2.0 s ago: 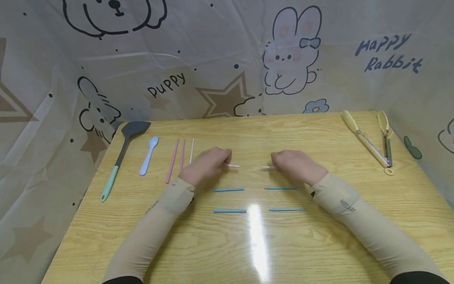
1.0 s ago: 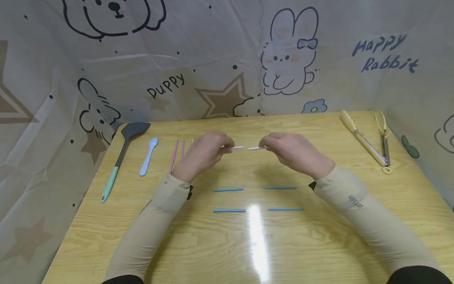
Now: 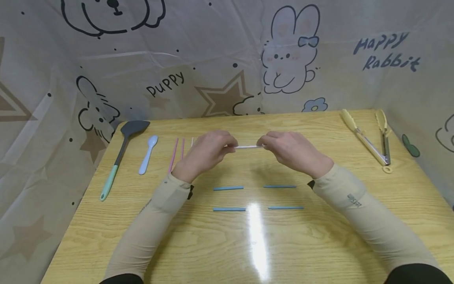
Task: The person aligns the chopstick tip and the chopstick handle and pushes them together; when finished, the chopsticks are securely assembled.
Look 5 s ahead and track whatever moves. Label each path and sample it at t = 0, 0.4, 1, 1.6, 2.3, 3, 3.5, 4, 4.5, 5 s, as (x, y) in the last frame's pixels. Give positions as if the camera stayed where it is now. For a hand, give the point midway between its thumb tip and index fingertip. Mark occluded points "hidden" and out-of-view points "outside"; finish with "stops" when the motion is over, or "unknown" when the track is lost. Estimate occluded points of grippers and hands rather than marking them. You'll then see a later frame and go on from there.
white chopstick handle: (237, 148) (237, 148) (238, 149) (239, 148) (238, 156) (205, 168) (203, 171) (200, 170) stops
white chopstick tip: (255, 147) (254, 147) (253, 148) (252, 147) (244, 153) (211, 143) (204, 147) stops
left hand: (235, 149) (236, 149) (235, 150) (234, 150) (236, 161) (209, 156) (203, 160) (202, 159) (203, 156) (228, 167)
right hand: (260, 147) (260, 147) (258, 147) (257, 147) (251, 149) (248, 158) (250, 162) (252, 163) (256, 162) (268, 175)

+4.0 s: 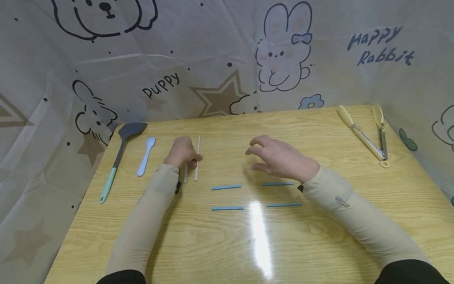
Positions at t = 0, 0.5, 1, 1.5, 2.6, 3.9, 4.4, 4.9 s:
blue chopstick handle: (226, 188) (226, 188) (226, 188) (226, 188) (227, 177) (236, 160) stops
blue chopstick tip: (277, 185) (277, 185) (277, 185) (277, 185) (270, 173) (261, 156) (260, 156) (257, 157)
left hand: (199, 159) (200, 156) (225, 167) (230, 187) (225, 177) (235, 163) stops
right hand: (249, 162) (253, 160) (265, 173) (273, 183) (274, 171) (261, 157) stops

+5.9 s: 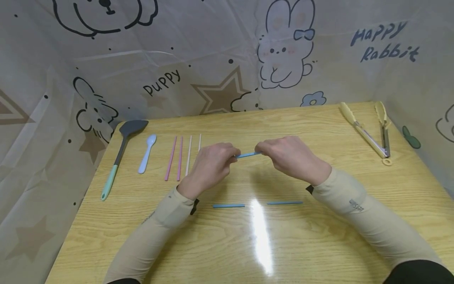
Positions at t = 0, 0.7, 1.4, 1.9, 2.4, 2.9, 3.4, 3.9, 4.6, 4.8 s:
blue chopstick handle: (240, 156) (247, 161) (230, 153) (215, 163) (209, 168) (210, 168) (210, 164) stops
blue chopstick tip: (256, 154) (253, 159) (239, 139) (218, 139) (210, 145) stops
left hand: (237, 157) (244, 163) (226, 157) (211, 157) (206, 159) (208, 160) (209, 158) (233, 175) (231, 205) (232, 205)
right hand: (259, 153) (254, 160) (253, 154) (255, 160) (256, 164) (255, 165) (257, 166) (265, 181) (284, 199) (285, 200)

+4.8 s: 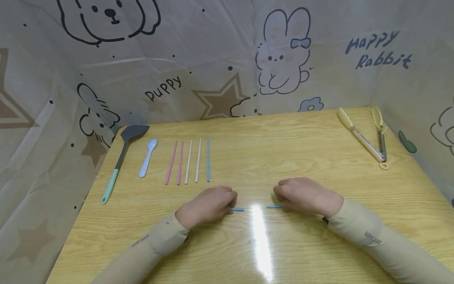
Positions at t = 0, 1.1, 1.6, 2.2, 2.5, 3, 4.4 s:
blue chopstick handle: (233, 209) (229, 180) (238, 174) (239, 175) (239, 175) (240, 175) (224, 182)
blue chopstick tip: (280, 207) (270, 179) (264, 174) (262, 173) (262, 173) (259, 173) (237, 154)
left hand: (231, 208) (230, 181) (237, 175) (238, 175) (239, 175) (238, 175) (230, 169)
right hand: (284, 203) (272, 179) (266, 174) (265, 174) (265, 174) (264, 173) (254, 168)

